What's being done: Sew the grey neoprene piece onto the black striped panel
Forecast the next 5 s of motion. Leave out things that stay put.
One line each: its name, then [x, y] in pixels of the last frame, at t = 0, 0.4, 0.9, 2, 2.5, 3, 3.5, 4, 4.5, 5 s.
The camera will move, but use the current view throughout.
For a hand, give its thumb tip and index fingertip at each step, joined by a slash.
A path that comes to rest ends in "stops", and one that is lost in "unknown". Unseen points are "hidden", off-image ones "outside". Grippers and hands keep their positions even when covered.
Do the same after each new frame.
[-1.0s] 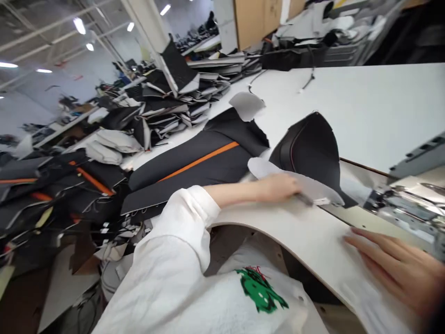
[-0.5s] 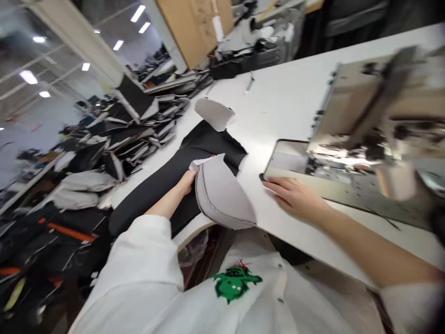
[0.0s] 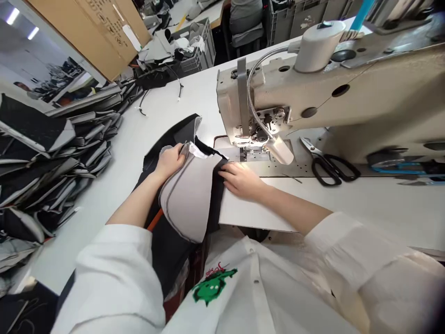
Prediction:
grey neoprene piece: [189, 195] [197, 199] [203, 198] [225, 197] [226, 197] [230, 194] [230, 194] [234, 188] [223, 175] [229, 178]
black panel with orange stripe: [159, 227] [168, 224] [163, 211] [169, 201] [167, 203] [170, 203] [170, 203] [171, 199] [174, 218] [181, 225]
left hand: [181, 156]/[183, 153] [191, 162]/[194, 161] [215, 177]/[221, 165] [241, 165]/[242, 161] [241, 163]/[243, 161] [242, 159]/[244, 160] [241, 161]/[243, 161] [249, 162]/[246, 165] [234, 184]/[237, 170] unknown
right hand: [225, 181]/[220, 174] [220, 188]/[222, 167] [226, 187]/[226, 167] [245, 199]/[247, 205] [240, 198]/[241, 200] [245, 192]/[245, 195] [243, 199]/[244, 198] [249, 190]/[245, 192] [242, 214]/[242, 208] [247, 200]/[240, 196]

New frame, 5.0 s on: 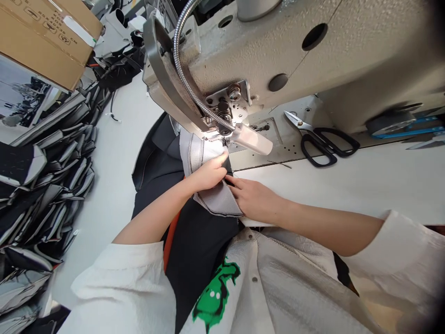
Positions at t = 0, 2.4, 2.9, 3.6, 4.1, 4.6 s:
grey neoprene piece: [210, 176] hidden hidden [204, 167] [203, 160] [205, 163]
black panel with orange stripe: [174, 232] hidden hidden [164, 187] [152, 200] [156, 195]
white plastic strip: hidden hidden hidden outside [212, 192] [221, 172]
right hand: [232, 197]/[225, 194] outside outside outside [229, 163]/[231, 162] [231, 182]/[225, 180]

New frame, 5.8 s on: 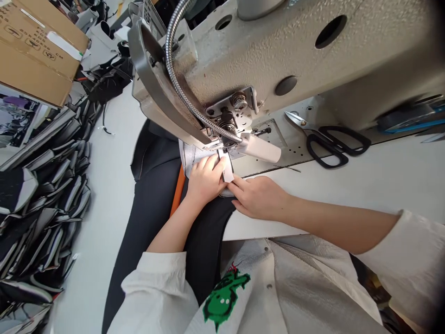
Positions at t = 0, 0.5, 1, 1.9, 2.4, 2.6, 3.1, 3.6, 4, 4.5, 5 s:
grey neoprene piece: [202, 162] [203, 158] [199, 159] [197, 157] [199, 157] [197, 151] [184, 133] [178, 126] [179, 124] stops
black panel with orange stripe: [159, 204] [158, 208] [153, 217] [154, 218] [154, 209] [151, 199] [153, 189] [148, 195] [149, 196] [151, 194] [152, 196]
left hand: [224, 174]/[223, 158] [228, 177]/[222, 162] [217, 179]/[220, 177] [221, 188]/[223, 188] [219, 184]/[221, 185] [217, 175]/[220, 175] [217, 158]/[217, 159] [218, 159]/[219, 160] [217, 160]/[216, 163] [216, 154]/[216, 156] [214, 152]/[213, 158]
right hand: [235, 197]/[232, 186] [234, 182]/[233, 180] [236, 182]/[232, 174] [236, 171]/[239, 174] [235, 180]/[233, 177] [236, 177]/[229, 173] [234, 169]/[226, 161] [236, 166]/[226, 154] [236, 166]/[225, 156] [235, 166]/[227, 159] [235, 167]/[227, 162]

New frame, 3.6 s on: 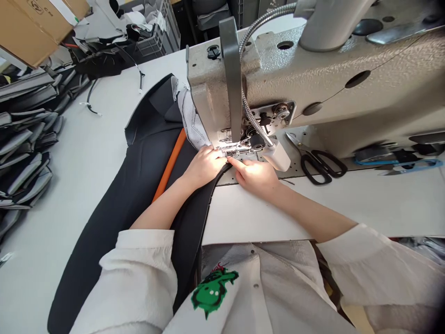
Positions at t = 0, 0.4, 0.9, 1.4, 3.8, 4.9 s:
grey neoprene piece: [193, 121] [194, 119] [192, 116] [191, 116] [178, 144] [177, 143]
black panel with orange stripe: [145, 186] [145, 186] [147, 185] [145, 188] [132, 198] [134, 195]
left hand: [225, 161]/[223, 162] [224, 161]/[221, 164] [222, 155]/[220, 158] [221, 154]/[217, 159] [192, 174]/[193, 173] [192, 174]/[193, 173]
right hand: [240, 171]/[230, 158] [239, 171]/[229, 160] [238, 171]/[230, 163] [239, 172]/[230, 166] [285, 220]/[346, 211] [275, 163]/[287, 156]

